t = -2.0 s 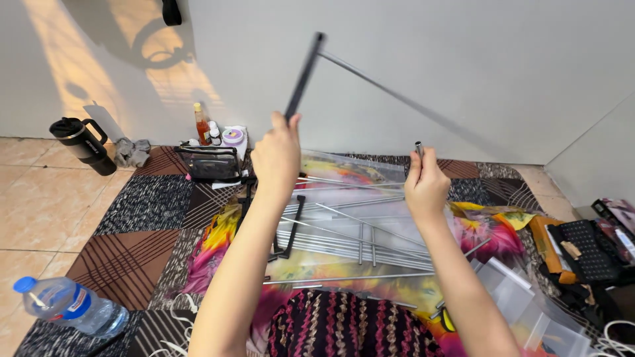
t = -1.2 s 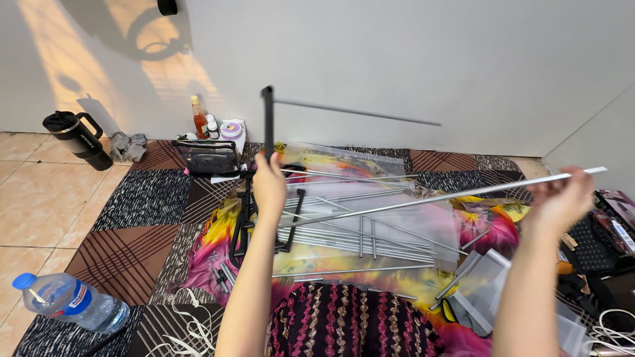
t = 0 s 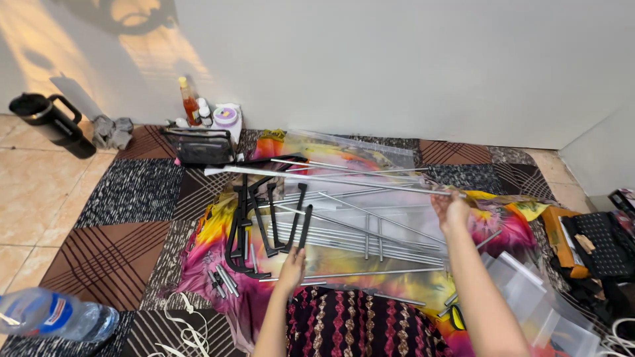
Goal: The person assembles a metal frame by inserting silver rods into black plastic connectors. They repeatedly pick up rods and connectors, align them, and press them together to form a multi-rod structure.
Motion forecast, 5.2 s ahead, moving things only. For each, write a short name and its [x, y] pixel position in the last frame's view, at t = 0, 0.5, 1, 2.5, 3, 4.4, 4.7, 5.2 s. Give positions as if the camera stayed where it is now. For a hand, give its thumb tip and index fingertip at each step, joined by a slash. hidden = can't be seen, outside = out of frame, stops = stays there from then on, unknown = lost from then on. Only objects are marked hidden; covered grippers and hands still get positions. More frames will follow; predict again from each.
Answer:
black plastic connector bar: [304, 233] [295, 242] [314, 213] [485, 166] [455, 184] [378, 157] [387, 202] [366, 128]
long silver rod: [332, 180] [342, 207] [330, 210] stops
long silver rod: hidden hidden hidden [572, 283] [545, 228] [481, 231] [467, 211] [447, 181]
left hand: [304, 248]/[306, 248] [290, 258]/[294, 262] [309, 231]/[312, 235] outside/[592, 171] [578, 215]/[543, 186] [502, 148]/[460, 133] [490, 99]/[445, 111] [374, 128]/[363, 131]
right hand: [456, 188]/[446, 187] [427, 205]/[417, 206] [377, 202]/[369, 213] [570, 193]/[551, 187] [537, 215]/[527, 208] [473, 153]/[456, 154] [416, 151]/[409, 144] [533, 129]/[507, 130]

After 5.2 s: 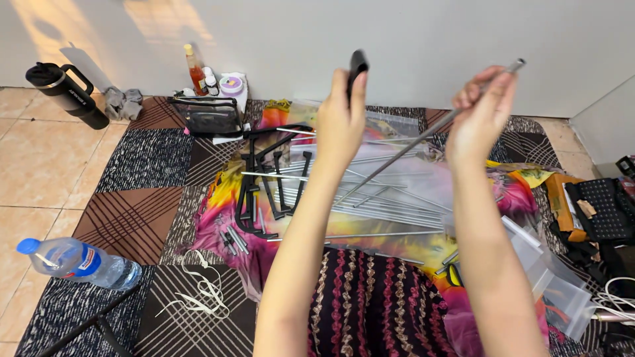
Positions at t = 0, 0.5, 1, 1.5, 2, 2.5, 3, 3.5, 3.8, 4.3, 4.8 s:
black plastic connector bar: [355, 77] [310, 163] [350, 142] [384, 138] [407, 135] [356, 159] [345, 158] [347, 144] [344, 140] [361, 146] [356, 119]
long silver rod: [303, 178] [303, 178] [303, 178] [303, 178] [303, 178] [303, 178] [303, 178] [303, 178] [326, 188] hidden hidden
long silver rod: [432, 131] [447, 132] [388, 122] [370, 147] [386, 155] [348, 197] [346, 208] [348, 199] [345, 200] hidden hidden
bundle of silver rods: hidden hidden hidden hidden hidden hidden hidden hidden hidden [338, 188] [330, 171]
left hand: [361, 76]/[353, 81] [263, 127]/[274, 122] [316, 117]/[313, 117] [316, 130]/[334, 122] [337, 131]/[352, 117] [311, 182]/[325, 180] [316, 199]/[318, 202] [326, 208]/[323, 195] [321, 201]/[324, 184] [339, 197]/[340, 179] [356, 174]/[357, 172]
right hand: [509, 76]/[486, 79] outside [551, 157]/[544, 155] [502, 161]/[461, 150] [451, 144]/[439, 130] [396, 189]/[390, 187] [381, 200]/[375, 199] [381, 212]/[383, 200] [362, 207]/[361, 184] [386, 207]/[387, 196] [372, 195]/[373, 185]

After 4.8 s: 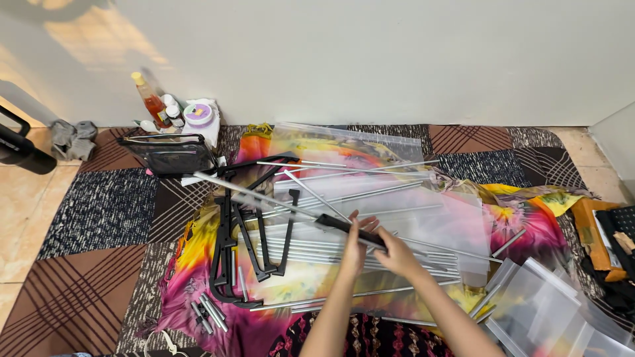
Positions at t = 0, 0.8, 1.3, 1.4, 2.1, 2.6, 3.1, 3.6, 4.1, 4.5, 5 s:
black plastic connector bar: [352, 230] [435, 214] [441, 227] stops
bundle of silver rods: [322, 218] [305, 198] [332, 195] [348, 199] [355, 159] [381, 171] [391, 160] [327, 165] [288, 155] [310, 150] [322, 145]
left hand: [355, 224]/[355, 215] [331, 197]/[332, 216] [345, 216]/[342, 234] [353, 228]/[350, 244] [369, 201]/[360, 203] [370, 208]/[366, 198] [377, 200]/[374, 198] [337, 197]/[332, 218] [318, 177]/[321, 196] [330, 172]/[331, 193] [336, 171]/[332, 194]
right hand: [375, 248]/[376, 235] [426, 228]/[433, 227] [410, 250]/[411, 238] [407, 249]/[405, 238] [391, 173]/[392, 167] [357, 181]/[364, 176] [358, 180]/[366, 198] [346, 228]/[347, 221] [341, 248]/[342, 233] [365, 214]/[360, 199] [367, 211]/[361, 197]

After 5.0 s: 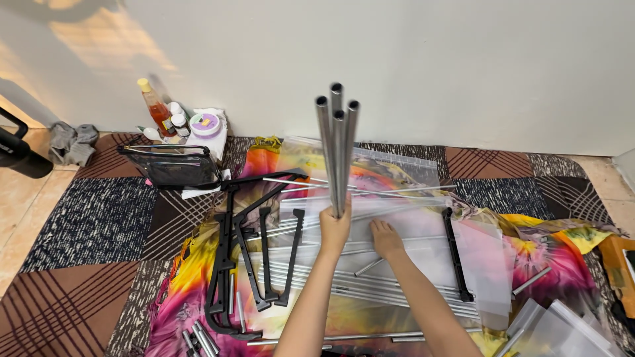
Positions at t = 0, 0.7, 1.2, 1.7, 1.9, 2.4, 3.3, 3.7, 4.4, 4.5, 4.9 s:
bundle of silver rods: [337, 169] [323, 160] [277, 145] [314, 158] [367, 182] [415, 211] [429, 210] [405, 198] [334, 248] [352, 256] [370, 278]
pair of silver rods: [362, 217] [364, 238] [474, 249] [472, 184] [470, 177] hidden hidden hidden hidden hidden hidden
left hand: [351, 198]/[345, 222] [349, 202]/[346, 226] [326, 190]/[327, 215] [364, 219]/[355, 222] [404, 231]/[389, 227] [416, 235]/[410, 223] [413, 237]/[410, 225] [390, 241]/[386, 229] [338, 243]/[335, 252] [330, 253]/[327, 262] [332, 273]/[338, 251]
right hand: [378, 237]/[372, 221] [374, 245]/[370, 234] [433, 247]/[437, 236] [486, 226]/[487, 222] [451, 221]/[430, 216] [413, 241]/[401, 219] [387, 219]/[397, 218] [367, 220]/[378, 218] [390, 268]/[390, 252] [400, 270]/[399, 255] [427, 292]/[423, 275]

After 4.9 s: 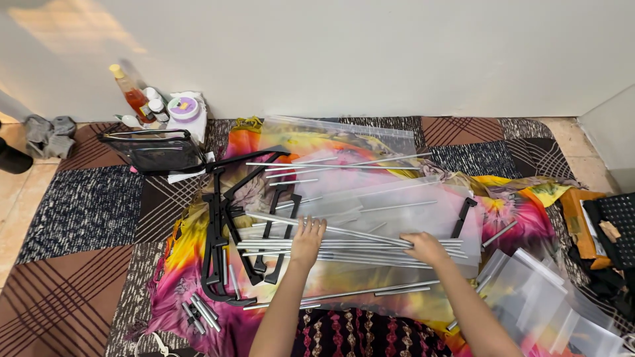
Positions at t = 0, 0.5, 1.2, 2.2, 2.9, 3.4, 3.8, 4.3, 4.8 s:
bundle of silver rods: [352, 243] [356, 241] [353, 244] [353, 244] [353, 244] [353, 244] [353, 251] [355, 256] [360, 259]
pair of silver rods: [342, 167] [342, 167] [344, 162] [351, 147] [409, 181] [355, 237] [352, 246] hidden hidden
left hand: [316, 242]/[321, 221] [327, 253]/[320, 226] [353, 211]/[342, 196] [387, 160]/[371, 139] [396, 214]/[383, 236] [286, 207]/[280, 203] [314, 258]/[284, 238] [310, 269]/[313, 240] [319, 262]/[304, 241]
right hand: [405, 252]/[401, 237] [398, 247]/[402, 230] [357, 178]/[351, 166] [389, 196]/[389, 191] [361, 247]/[356, 237] [416, 242]/[420, 235] [395, 272]/[401, 239] [393, 267]/[383, 236] [401, 265]/[397, 241]

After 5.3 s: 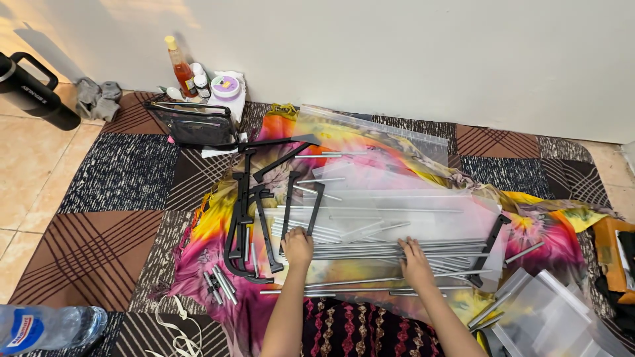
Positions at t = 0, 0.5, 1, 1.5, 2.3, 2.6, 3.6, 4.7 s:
bundle of silver rods: [372, 250] [384, 255] stops
black plastic connector bar: [314, 213] [341, 183] [412, 188] [434, 200] [440, 209] [422, 200] [421, 221] [420, 203]
left hand: [309, 235]/[304, 234] [341, 198]/[336, 196] [401, 200]/[408, 194] [438, 206]/[425, 197] [437, 199]/[424, 193] [409, 187]/[391, 181] [324, 169]/[343, 162] [416, 169]/[420, 180]
right hand: [400, 260]/[400, 238] [395, 250]/[400, 231] [421, 232]/[406, 221] [455, 249]/[425, 237] [467, 252]/[433, 238] [480, 244]/[456, 222] [492, 244]/[459, 231] [405, 264]/[408, 258]

